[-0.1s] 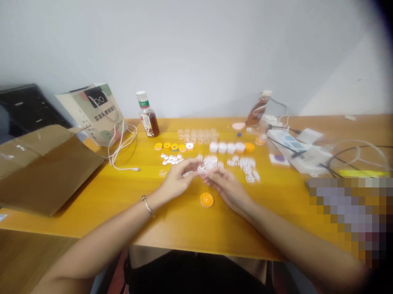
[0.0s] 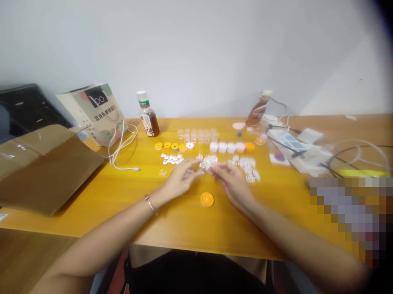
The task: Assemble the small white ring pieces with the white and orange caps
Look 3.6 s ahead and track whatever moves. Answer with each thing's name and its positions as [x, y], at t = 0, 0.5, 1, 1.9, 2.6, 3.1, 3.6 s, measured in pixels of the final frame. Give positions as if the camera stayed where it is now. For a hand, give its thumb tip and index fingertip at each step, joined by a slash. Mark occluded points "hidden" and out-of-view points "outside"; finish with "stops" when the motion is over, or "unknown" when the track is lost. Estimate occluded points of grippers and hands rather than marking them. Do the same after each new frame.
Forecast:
orange cap: [207, 199] [207, 199] [207, 199] [207, 199] [207, 199] [207, 199] [205, 191]
small white ring piece: [201, 173] [201, 178] [200, 178] [199, 174] [200, 173] [194, 169] [202, 182]
small white plastic insert: [209, 168] [210, 171] [208, 175] [204, 175] [203, 174] [196, 171] [204, 183]
left hand: [200, 173]/[204, 163] [201, 179]/[201, 179] [200, 180]/[203, 179] [201, 177]/[203, 170] [202, 175]/[204, 167] [195, 169]/[194, 165] [204, 185]/[208, 182]
right hand: [213, 168]/[214, 168] [209, 173]/[213, 165] [206, 176]/[210, 174] [203, 182]/[207, 182] [203, 177]/[207, 183] [211, 216]/[206, 189] [205, 196]/[205, 189]

